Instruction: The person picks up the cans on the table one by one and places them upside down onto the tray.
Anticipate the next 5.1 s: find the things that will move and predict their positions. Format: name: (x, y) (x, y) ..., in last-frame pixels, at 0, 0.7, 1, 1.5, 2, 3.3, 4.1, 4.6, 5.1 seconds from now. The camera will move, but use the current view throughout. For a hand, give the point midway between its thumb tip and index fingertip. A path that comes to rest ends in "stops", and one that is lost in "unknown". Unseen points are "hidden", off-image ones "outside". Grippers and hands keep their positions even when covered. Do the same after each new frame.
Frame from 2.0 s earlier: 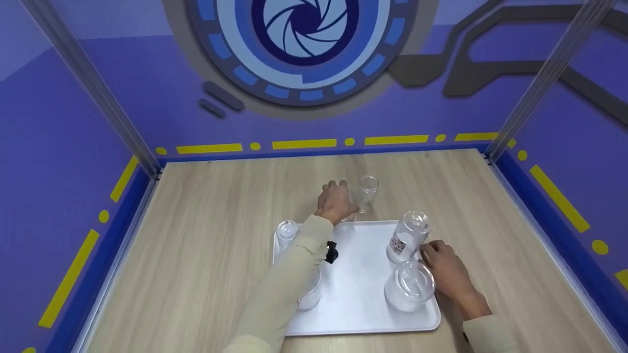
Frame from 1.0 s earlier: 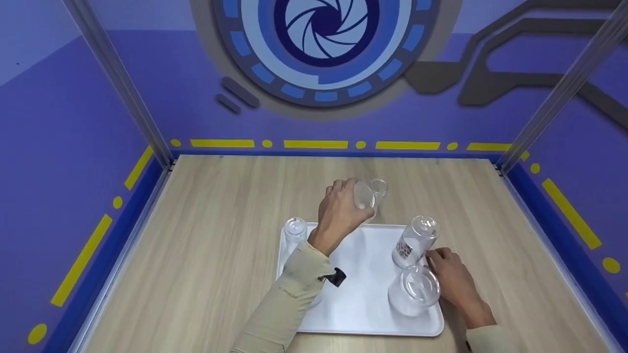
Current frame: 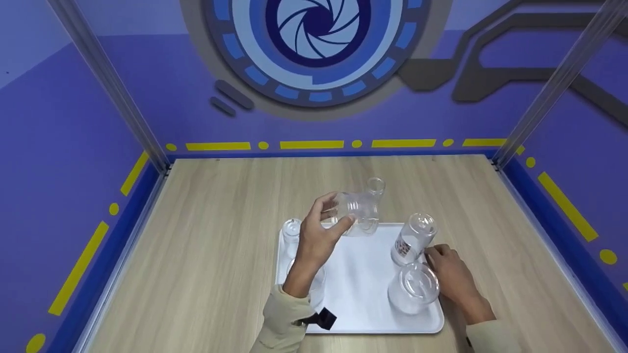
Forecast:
short wide clear plastic jar: (355, 213) (352, 224) (350, 225) (348, 229) (351, 230) (354, 233) (361, 235) (367, 238) (369, 240)
left hand: (347, 207) (342, 218) (341, 220) (339, 222) (340, 224) (343, 227) (348, 228) (354, 231) (355, 233)
right hand: (428, 260) (427, 260) (427, 259) (427, 259) (444, 239) (433, 223) (395, 233) (382, 237) (382, 238)

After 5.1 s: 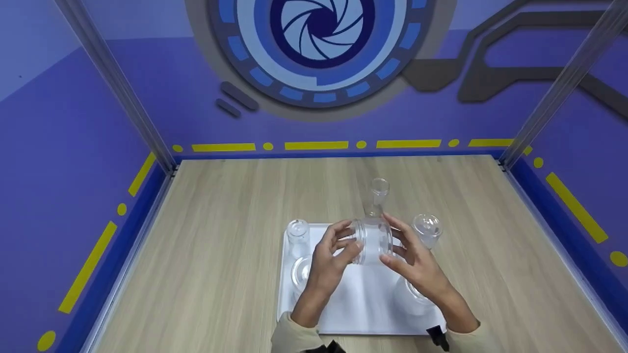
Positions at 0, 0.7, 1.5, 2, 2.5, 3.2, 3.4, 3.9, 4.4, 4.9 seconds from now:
short wide clear plastic jar: (373, 241) (373, 242) (383, 242) (383, 245) (381, 251) (381, 254) (382, 256) (379, 260) (376, 268) (370, 275)
left hand: (359, 234) (359, 235) (325, 226) (281, 220) (271, 236) (281, 251) (283, 254) (288, 256) (288, 261) (286, 262)
right hand: (386, 239) (386, 240) (393, 239) (387, 244) (383, 251) (383, 253) (382, 255) (377, 259) (373, 265) (368, 270)

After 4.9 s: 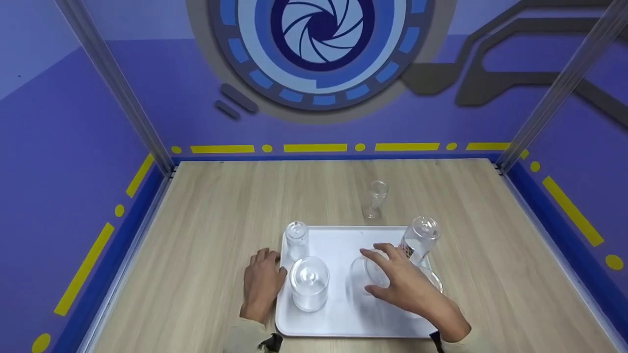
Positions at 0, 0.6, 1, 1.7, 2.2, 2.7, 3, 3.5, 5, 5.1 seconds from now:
right hand: (366, 273) (358, 281) (355, 283) (357, 284) (357, 286) (355, 287) (354, 287) (352, 289) (365, 236) (365, 232)

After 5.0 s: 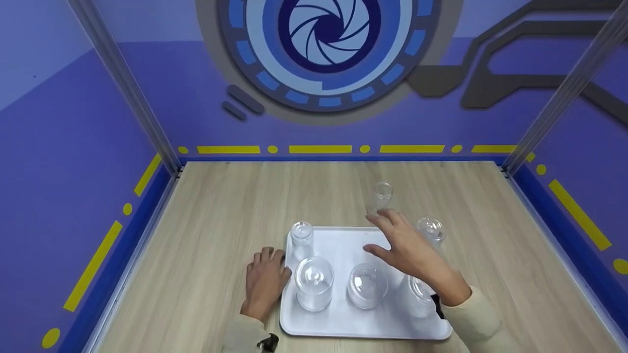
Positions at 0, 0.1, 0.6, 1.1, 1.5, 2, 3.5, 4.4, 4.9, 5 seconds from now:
right hand: (369, 236) (370, 233) (371, 215) (374, 205) (378, 196) (379, 196) (375, 187) (376, 194) (380, 194) (381, 194)

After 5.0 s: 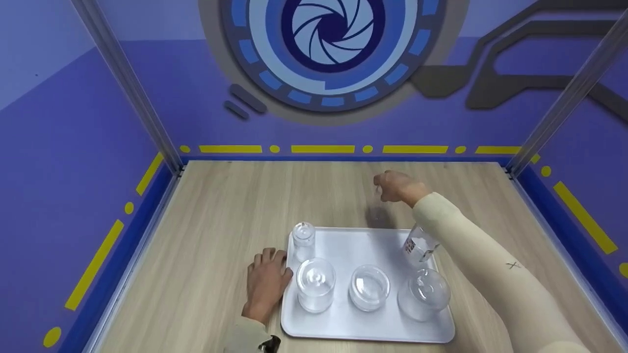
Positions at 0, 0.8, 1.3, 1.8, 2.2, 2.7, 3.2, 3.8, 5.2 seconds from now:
tall slim clear plastic bottle: (381, 201) (375, 199) (374, 198) (373, 194) (372, 193) (370, 194) (372, 197) (374, 207) (380, 219)
right hand: (384, 195) (381, 190) (378, 188) (377, 187) (376, 188) (377, 189) (387, 193) (396, 203) (410, 218)

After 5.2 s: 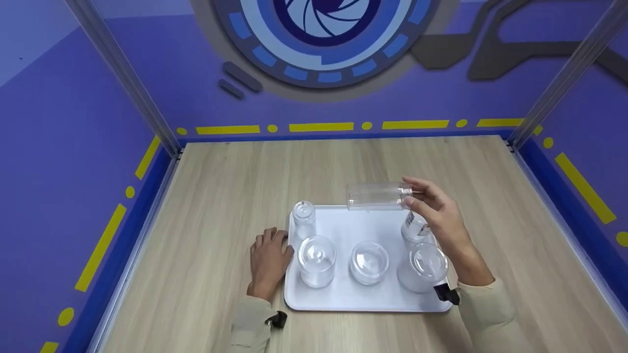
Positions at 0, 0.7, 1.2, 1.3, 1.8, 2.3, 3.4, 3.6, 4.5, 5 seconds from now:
tall slim clear plastic bottle: (379, 196) (383, 197) (383, 199) (383, 199) (383, 201) (381, 203) (374, 207) (373, 208) (369, 208) (361, 202)
left hand: (293, 242) (293, 243) (287, 231) (285, 227) (297, 207) (328, 205) (353, 206) (353, 206) (352, 206) (348, 201)
right hand: (409, 194) (413, 195) (413, 198) (413, 198) (414, 199) (411, 200) (403, 204) (402, 204) (403, 207) (420, 206)

